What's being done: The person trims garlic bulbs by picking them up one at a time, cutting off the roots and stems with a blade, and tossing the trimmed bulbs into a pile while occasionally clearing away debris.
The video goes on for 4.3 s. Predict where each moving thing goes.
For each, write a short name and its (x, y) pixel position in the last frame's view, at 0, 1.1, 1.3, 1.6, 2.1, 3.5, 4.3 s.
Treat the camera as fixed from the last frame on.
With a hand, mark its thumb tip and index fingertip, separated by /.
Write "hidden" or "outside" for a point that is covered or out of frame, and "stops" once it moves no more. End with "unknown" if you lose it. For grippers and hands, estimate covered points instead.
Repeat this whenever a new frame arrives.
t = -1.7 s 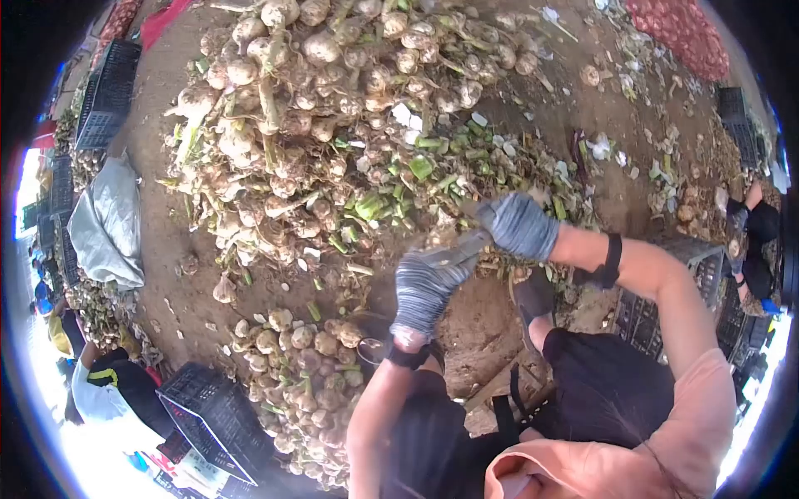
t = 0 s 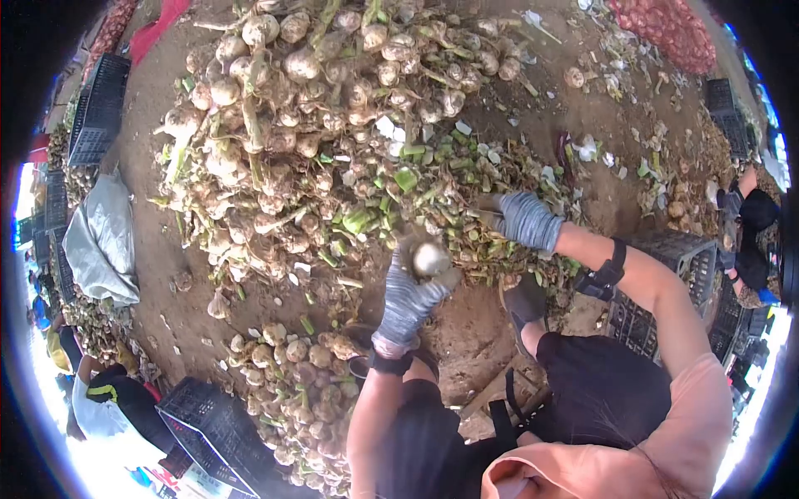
trimming knife: (481, 215) (459, 65) (496, 93) (470, 199) (508, 73) (478, 109) (445, 153)
garlic bulb: hidden hidden (474, 121) (412, 254) (409, 234) (419, 234) hidden
garlic bulb: hidden hidden hidden (455, 103) (455, 103) (456, 137) (439, 183)
left hand: (433, 258)/(424, 239) (331, 400)/(324, 390) (353, 299)/(353, 273) (386, 219)/(405, 206) (425, 237)/(412, 222) (396, 211)/(412, 202) (314, 285)/(322, 268)
right hand: (483, 215)/(483, 203) (446, 83)/(448, 81) (471, 120)/(467, 113) (458, 241)/(451, 225) (496, 90)/(505, 89) (477, 129)/(464, 140) (450, 175)/(436, 168)

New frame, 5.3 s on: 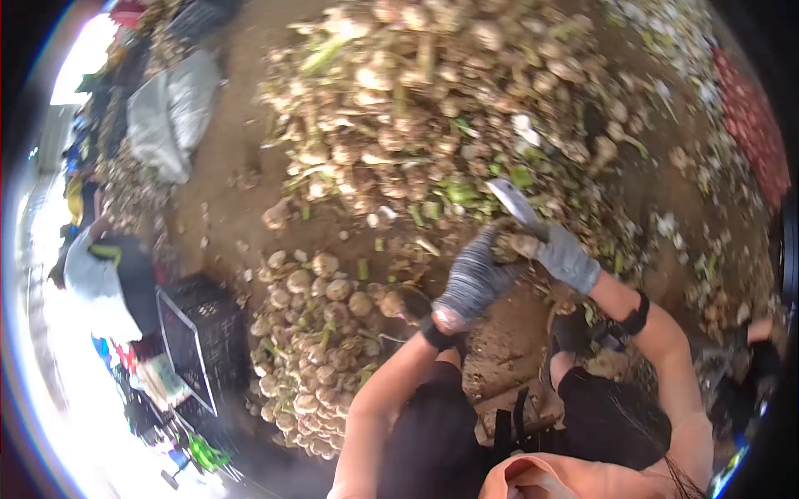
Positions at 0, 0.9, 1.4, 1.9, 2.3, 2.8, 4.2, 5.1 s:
trimming knife: (521, 210) (553, 222) (528, 229) (619, 147) (622, 149) (557, 220) (555, 232) (598, 146)
garlic bulb: (507, 246) (494, 258) (504, 244) hidden hidden hidden hidden hidden
garlic bulb: (604, 150) (604, 150) (604, 150) (605, 147) (596, 148) (519, 231) (517, 273) hidden
left hand: (525, 266)/(512, 220) (518, 260)/(502, 239) (486, 221)/(487, 243) (355, 355)/(362, 353) (367, 356)/(369, 346) (546, 247)/(523, 211) (542, 293)/(536, 264) (359, 385)/(352, 364)
right hand: (513, 244)/(511, 237) (579, 229)/(575, 213) (529, 249)/(534, 249) (603, 160)/(619, 167) (599, 163)/(604, 169) (548, 246)/(548, 221) (562, 244)/(561, 242) (597, 166)/(605, 163)

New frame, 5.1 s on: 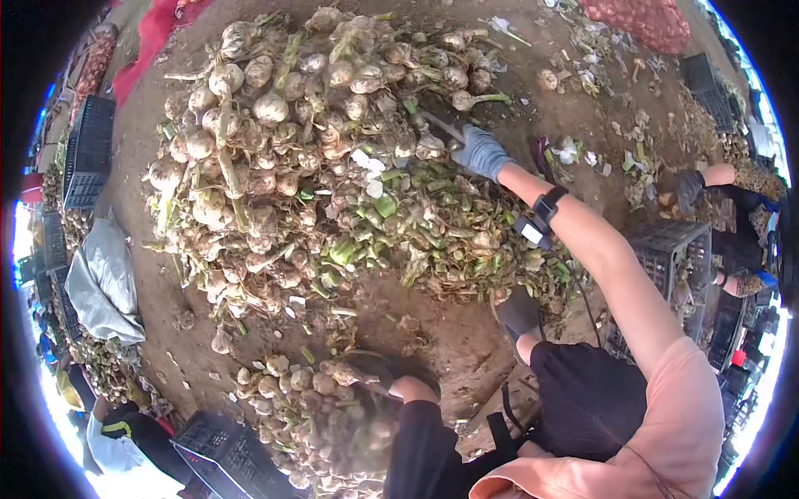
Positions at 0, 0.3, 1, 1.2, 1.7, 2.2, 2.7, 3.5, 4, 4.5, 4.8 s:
trimming knife: (447, 128) (440, 153) (446, 266) (465, 287) (395, 324) (346, 278) (341, 272) (366, 274) (375, 270) (356, 265) (351, 275)
garlic bulb: (429, 147) (428, 200) outside hidden hidden hidden hidden hidden hidden hidden hidden
left hand: (340, 457)/(325, 444) (362, 392)/(326, 359) outside outside (266, 431)/(268, 426) (248, 319)/(225, 309) (275, 329)/(284, 324) (203, 439)/(203, 431) (202, 331)/(191, 330) (195, 323)/(180, 320) (192, 317)/(184, 321)
right hand: (455, 149)/(463, 139) (438, 199)/(427, 192) (465, 297)/(473, 281) (483, 315)/(483, 301) (435, 360)/(427, 329) (364, 301)/(366, 284) (360, 293)/(364, 282) (386, 295)/(383, 285) (393, 291)/(394, 283) (370, 283)/(370, 276) (368, 294)/(369, 287)

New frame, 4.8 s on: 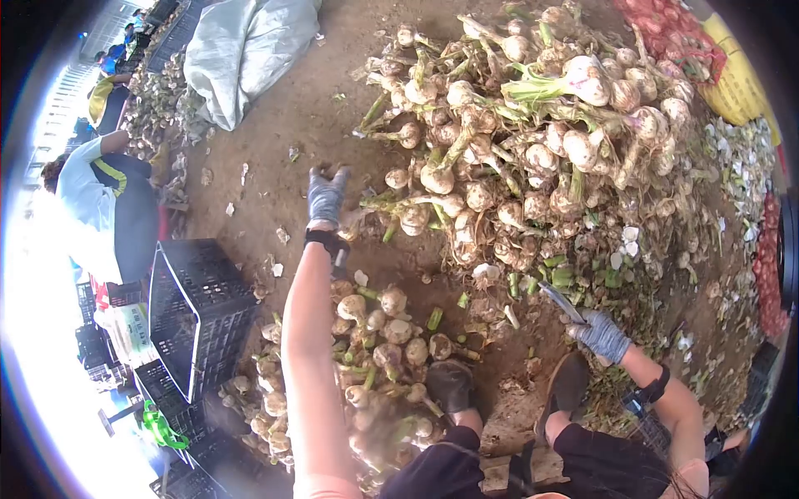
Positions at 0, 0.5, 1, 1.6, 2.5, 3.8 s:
trimming knife: (564, 306) (565, 315) (568, 324) (569, 330) (593, 308) (607, 299)
dry garlic scrap with stalk: hidden (407, 184) (212, 298) hidden hidden hidden
large garlic bulb: hidden hidden hidden hidden (517, 271) (523, 290)
garlic bulb: hidden hidden hidden hidden (471, 263) (487, 271)
left hand: (349, 172)/(327, 164) (411, 176)/(408, 164) (166, 268)/(178, 283) (425, 242)/(408, 196) (511, 338)/(522, 308) (488, 296)/(490, 272)
right hand: (569, 333)/(565, 326) (570, 340)/(565, 332) (574, 351)/(568, 342) (571, 356)/(567, 344) (593, 338)/(588, 328) (604, 327)/(601, 322)

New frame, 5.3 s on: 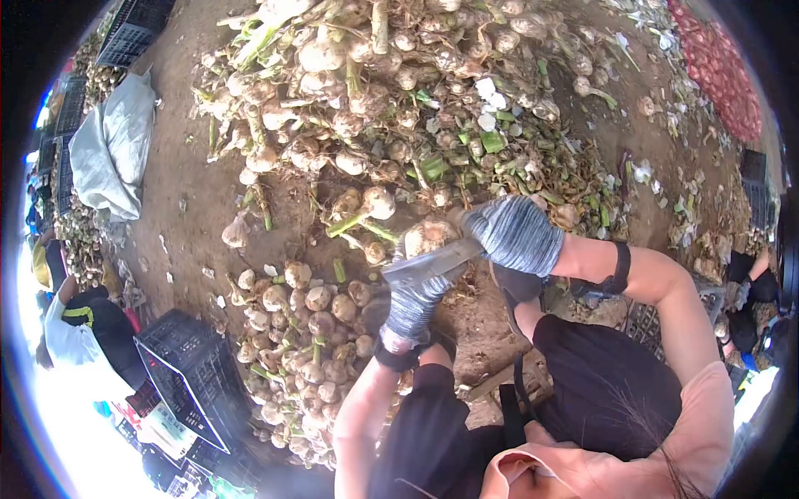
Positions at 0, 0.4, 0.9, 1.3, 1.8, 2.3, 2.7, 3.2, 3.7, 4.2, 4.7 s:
trimming knife: (439, 261) (505, 178) (492, 210) (472, 197) (440, 178) (450, 188) (435, 253) (447, 267) (502, 183) (461, 196) (448, 189)
large garlic bulb: (429, 240) (443, 258) (469, 266) hidden hidden hidden hidden hidden hidden hidden hidden
garlic bulb: (441, 196) (441, 196) (447, 198) (450, 200) (435, 223) (435, 238) (431, 241) (445, 246) (449, 261) (437, 249) hidden
left hand: (445, 266)/(445, 239) (466, 269)/(450, 234) (492, 275)/(480, 258) (360, 377)/(341, 363) (392, 335)/(356, 286) (463, 250)/(439, 218) (454, 259)/(448, 236) (458, 271)/(461, 254) (480, 272)/(461, 243) (408, 222)/(431, 207) (315, 410)/(294, 395)
right hand: (477, 234)/(467, 217) (526, 183)/(529, 170) (499, 219)/(497, 211) (454, 204)/(447, 181) (442, 223)/(439, 200) (458, 228)/(461, 216) (476, 240)/(464, 219) (483, 246)/(473, 230) (519, 184)/(518, 180) (475, 223)/(480, 214) (456, 212)/(468, 210)

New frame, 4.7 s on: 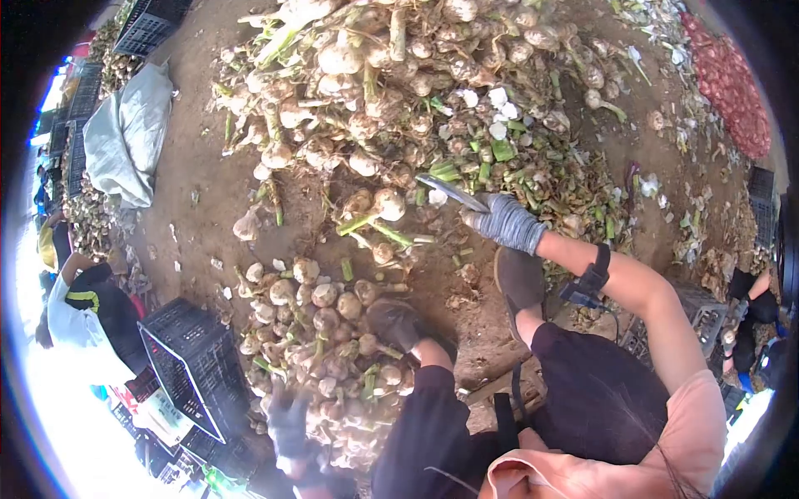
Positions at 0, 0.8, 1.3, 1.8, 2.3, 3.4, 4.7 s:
trimming knife: (457, 195) (457, 215) (420, 272) (487, 213) (470, 228) (398, 229) (429, 231)
small garlic bulb: (383, 253) (400, 256) (412, 258) (407, 263) (412, 273) hidden hidden
garlic bulb: (390, 205) (390, 205) (390, 205) (390, 205) (390, 205) (418, 264) (441, 278)
left hand: (315, 403)/(295, 387) (396, 273)/(389, 244) (423, 274)/(422, 260) (430, 276)/(415, 252) (432, 289)/(424, 279) (426, 291)/(385, 250) (460, 287)/(445, 274)
right hand: (464, 217)/(475, 216) (466, 236)/(476, 230) (454, 258)/(447, 245) (506, 211)/(505, 200) (487, 231)/(493, 229) (407, 267)/(417, 250) (452, 239)/(450, 231)

